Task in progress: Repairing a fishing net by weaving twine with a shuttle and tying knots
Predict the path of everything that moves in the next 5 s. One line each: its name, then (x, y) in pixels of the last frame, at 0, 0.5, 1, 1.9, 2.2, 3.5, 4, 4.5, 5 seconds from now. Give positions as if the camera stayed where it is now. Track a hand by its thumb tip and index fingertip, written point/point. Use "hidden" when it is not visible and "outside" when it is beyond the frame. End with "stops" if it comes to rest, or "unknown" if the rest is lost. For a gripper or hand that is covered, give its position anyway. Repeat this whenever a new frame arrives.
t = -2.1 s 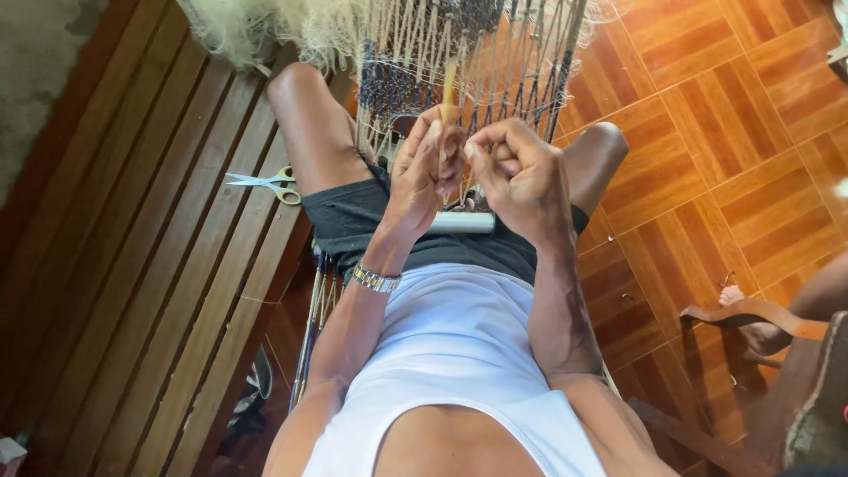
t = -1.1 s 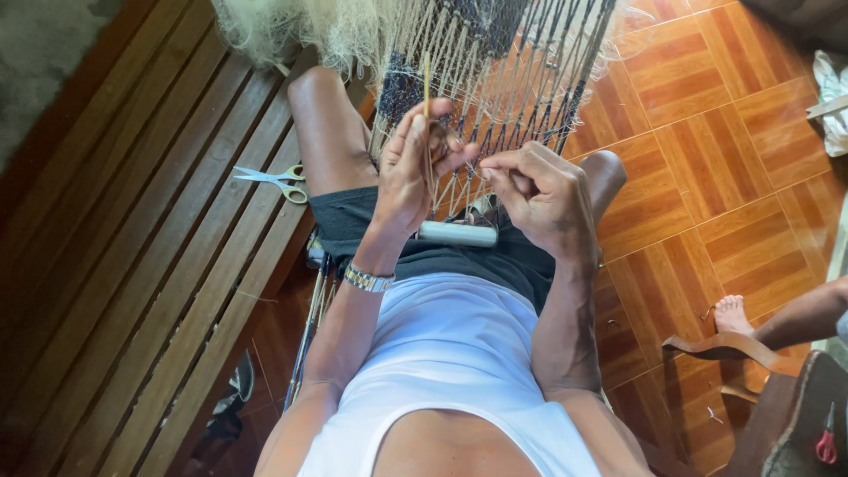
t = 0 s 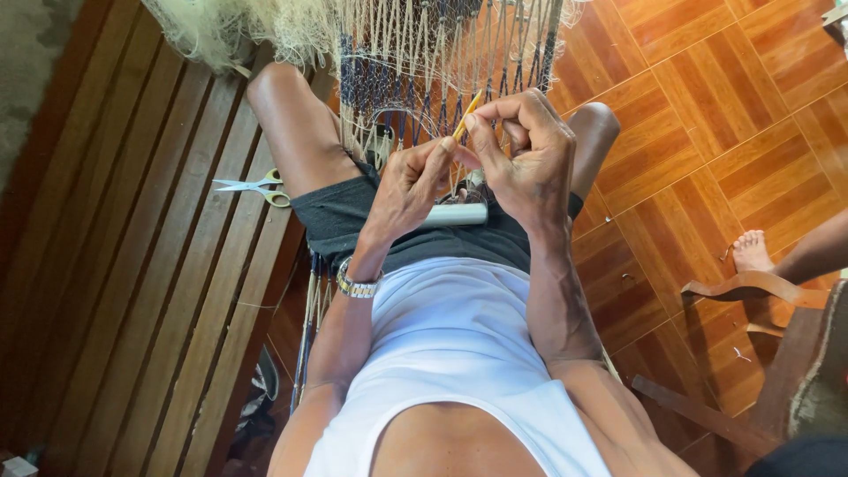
yellow netting shuttle: (458, 133) (354, 117) (361, 115) (465, 136) (457, 136) (370, 112) (392, 101) stops
thin clear nylon twine: (468, 127) (410, 173) (419, 163) (473, 134) (471, 132) (415, 153) (405, 102) (398, 107) (399, 110)
left hand: (454, 136)/(458, 186) (339, 104)/(358, 101) (344, 102)/(364, 104) (452, 148)/(470, 170) (444, 146)/(464, 170) (356, 100)/(385, 93) (384, 108)/(420, 99) (375, 106)/(392, 92) (379, 115)/(385, 120)
right hand: (471, 115)/(477, 117) (418, 173)/(414, 172) (426, 166)/(420, 171) (477, 126)/(484, 121) (476, 123)/(486, 129) (422, 154)/(425, 156) (412, 100)/(406, 91) (387, 79)/(381, 73) (394, 78)/(403, 88)

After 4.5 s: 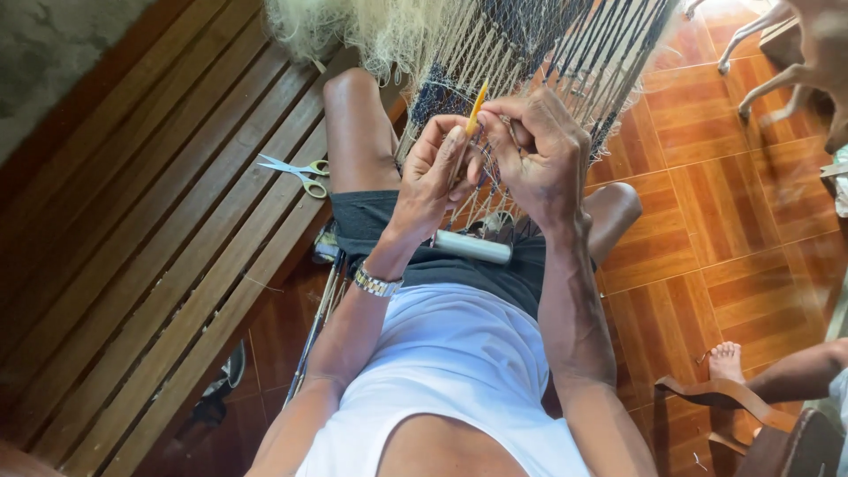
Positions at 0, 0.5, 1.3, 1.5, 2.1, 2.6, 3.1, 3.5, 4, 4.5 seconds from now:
yellow netting shuttle: (468, 133) (476, 133) (416, 128) (418, 128) (483, 138) (503, 153) (512, 162) (510, 160) (505, 163) (440, 125)
thin clear nylon twine: (482, 139) (486, 142) (445, 201) (456, 197) (505, 161) (513, 152) (520, 149) (517, 151) (512, 150) (479, 185)
left hand: (458, 132)/(476, 125) (467, 141)/(467, 147) (404, 114)/(412, 108) (405, 112)/(420, 115) (471, 140)/(492, 148) (493, 154)/(513, 171) (503, 163)/(513, 158) (504, 166)/(511, 167) (504, 162)/(507, 171) (437, 122)/(442, 107)
right hand: (485, 113)/(483, 106) (491, 114)/(498, 124) (450, 209)/(448, 209) (463, 201)/(462, 205) (522, 157)/(517, 149) (517, 139)/(522, 132) (525, 137)/(528, 139) (519, 146)/(524, 146) (520, 142)/(522, 141) (486, 188)/(486, 192)

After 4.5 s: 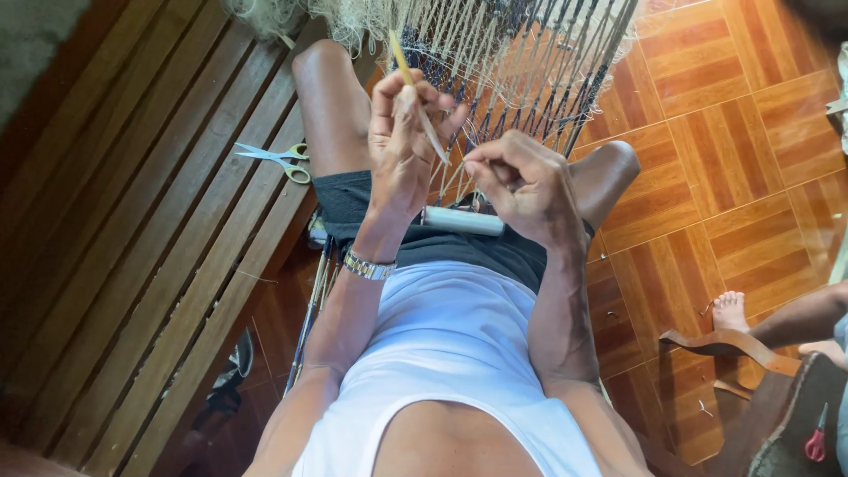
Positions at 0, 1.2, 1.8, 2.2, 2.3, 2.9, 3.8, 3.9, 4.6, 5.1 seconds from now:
yellow netting shuttle: (416, 99) (476, 116) (483, 130) (428, 98) (421, 103) (410, 105) (495, 126) (494, 127) (491, 131) (455, 114)
thin clear nylon twine: (462, 160) (487, 132) (501, 132) (471, 138) (464, 151) (462, 157) (499, 136) (499, 135) (501, 133) (479, 143)
left hand: (412, 96)/(415, 79) (466, 120)/(486, 127) (473, 136)/(489, 165) (425, 101)/(447, 105) (415, 98)/(438, 97) (399, 91)/(422, 90) (484, 133)/(497, 128) (486, 133)/(491, 129) (484, 137)/(489, 136) (454, 116)/(470, 105)
right hand: (470, 163)/(470, 167) (496, 112)/(501, 109) (507, 117)/(511, 125) (483, 149)/(482, 144) (472, 157)/(470, 153) (470, 159)/(470, 160) (505, 118)/(507, 116) (507, 116)/(509, 115) (507, 119)/(515, 122) (487, 142)/(491, 148)

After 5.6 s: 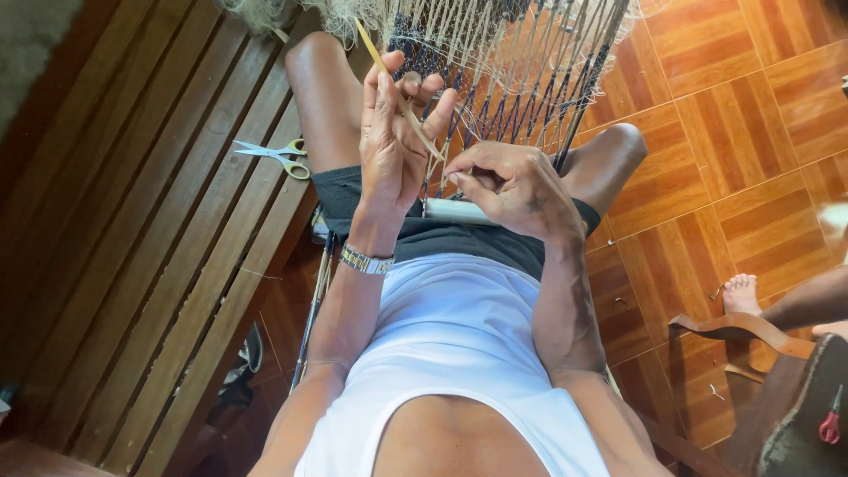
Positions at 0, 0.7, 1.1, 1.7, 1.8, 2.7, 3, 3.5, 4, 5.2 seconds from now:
yellow netting shuttle: (399, 95) (494, 117) (497, 123) (479, 109) (461, 103) (403, 97) (459, 105) (491, 116) (492, 118) (497, 120)
thin clear nylon twine: (447, 171) (504, 124) (510, 118) (506, 130) (495, 128) (470, 137) (486, 127) (511, 136) (501, 128) (506, 111)
left hand: (386, 81)/(399, 60) (484, 126)/(506, 137) (491, 130)/(516, 144) (470, 116)/(500, 140) (450, 106)/(489, 120) (389, 84)/(424, 82) (448, 104)/(473, 101) (479, 120)/(497, 110) (481, 120)/(494, 112) (491, 124)/(491, 134)
right hand: (453, 176)/(450, 177) (511, 113)/(513, 109) (519, 103)/(526, 108) (523, 109)/(529, 120) (511, 119)/(518, 123) (477, 149)/(482, 152) (500, 131)/(500, 128) (524, 132)/(517, 132) (512, 108)/(512, 110) (518, 97)/(519, 101)

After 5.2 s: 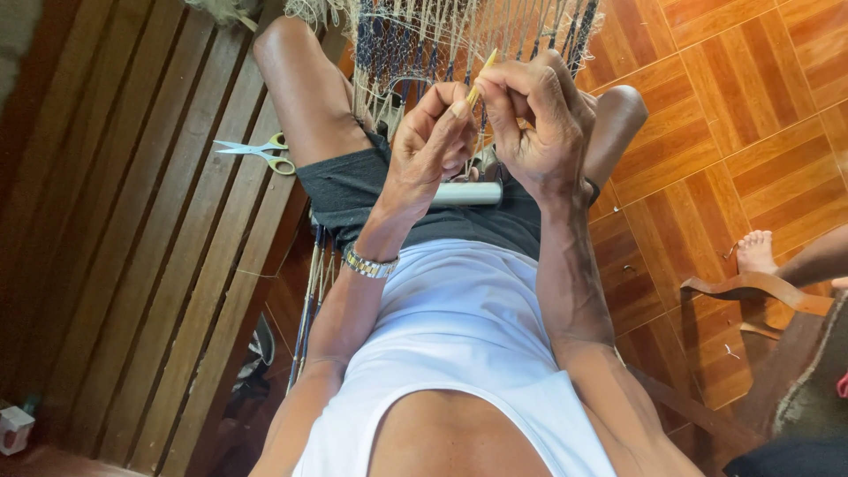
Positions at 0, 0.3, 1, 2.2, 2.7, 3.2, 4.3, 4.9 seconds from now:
yellow netting shuttle: (470, 101) (466, 100) (361, 77) (346, 89) (352, 92) (382, 97) (405, 80) (453, 90)
thin clear nylon twine: (478, 90) (472, 84) (415, 155) (430, 163) (420, 181) (449, 146) (451, 94) (500, 34)
left hand: (463, 106)/(466, 116) (461, 106)/(465, 116) (346, 68)/(351, 37) (318, 70)/(320, 39) (318, 71)/(315, 54) (363, 67)/(385, 49) (397, 90)/(423, 96) (447, 97)/(470, 101)
right hand: (489, 74)/(491, 78) (478, 71)/(481, 78) (418, 163)/(418, 164) (440, 169)/(437, 168) (429, 190)/(425, 190) (457, 146)/(459, 153) (504, 26)/(514, 28) (515, 9)/(535, 21)

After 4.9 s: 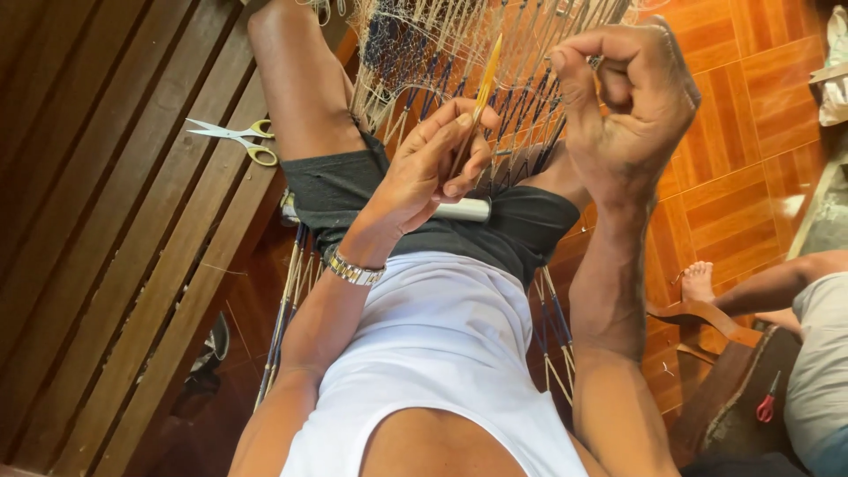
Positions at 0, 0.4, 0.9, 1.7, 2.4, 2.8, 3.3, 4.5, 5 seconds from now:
yellow netting shuttle: (477, 113) (470, 113) (462, 90) (426, 55) (424, 64) (417, 77) (449, 93) (476, 120) (479, 111)
thin clear nylon twine: (537, 66) (520, 50) (502, 74) (460, 89) (460, 88) (455, 101) (454, 133) (483, 120) (496, 135)
left hand: (470, 119)/(492, 126) (465, 114)/(491, 114) (450, 96)/(479, 125) (415, 67)/(453, 85) (414, 72)/(446, 78) (406, 83)/(440, 77) (435, 108)/(470, 82) (456, 119)/(491, 114) (463, 123)/(503, 134)
right hand: (560, 47)/(576, 60) (532, 29)/(546, 37) (511, 70)/(520, 68) (483, 84)/outside (470, 84)/(465, 79) (474, 96)/(465, 100) (447, 171)/(434, 142) (501, 86)/(500, 78) (510, 98)/(511, 86)

